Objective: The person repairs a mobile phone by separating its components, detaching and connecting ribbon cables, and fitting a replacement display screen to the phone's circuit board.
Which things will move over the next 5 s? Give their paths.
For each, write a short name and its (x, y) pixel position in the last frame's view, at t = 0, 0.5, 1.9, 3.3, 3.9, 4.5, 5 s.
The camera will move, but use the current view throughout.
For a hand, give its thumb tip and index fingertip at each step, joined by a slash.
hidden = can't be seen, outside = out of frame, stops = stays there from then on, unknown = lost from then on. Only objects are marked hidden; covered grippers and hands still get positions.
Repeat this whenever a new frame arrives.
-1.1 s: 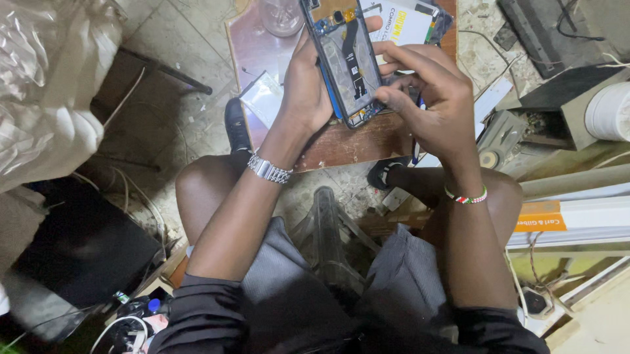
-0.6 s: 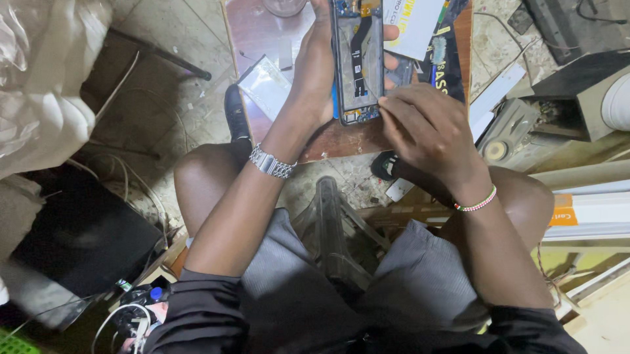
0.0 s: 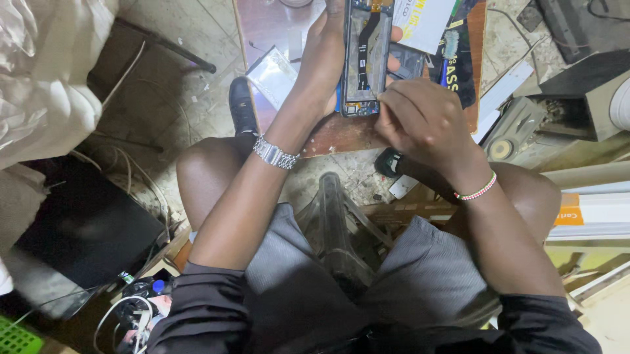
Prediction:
black phone frame with circuit board: (367, 44) (356, 36) (374, 24) outside (375, 24) (361, 46) (361, 46)
blue-backed display screen: (340, 93) (337, 83) (352, 59) (361, 62) (260, 48) (271, 48) (283, 51)
white and yellow LCD box: (421, 17) (421, 17) (421, 17) (421, 17) (421, 17) (421, 17) outside
left hand: outside/(378, 9) outside/(381, 3) (332, 7)/outside (327, 17)/(386, 36) (271, 37)/(273, 15) (276, 28)/(281, 17) (294, 31)/(299, 21)
right hand: (384, 105)/(385, 94) (396, 104)/(401, 94) (362, 88)/(423, 29) (395, 33)/outside (382, 94)/(425, 43) (411, 50)/(437, 13) (426, 6)/outside

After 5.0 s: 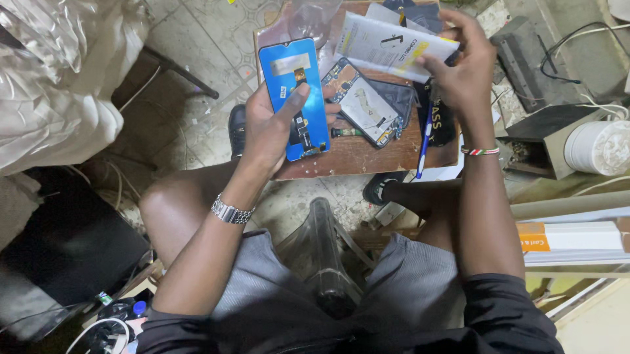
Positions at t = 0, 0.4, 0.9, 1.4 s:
blue-backed display screen: (294, 99) (310, 107) (359, 120) (360, 116)
white and yellow LCD box: (396, 47) (442, 52) (447, 102) (477, 141)
left hand: (306, 85)/(310, 74) (321, 95)/(326, 83) (372, 109)/(375, 93) (370, 99)/(381, 90)
right hand: (420, 65)/(443, 15) (484, 39)/(515, 10) (474, 47)/(497, 19) (472, 80)/(470, 40)

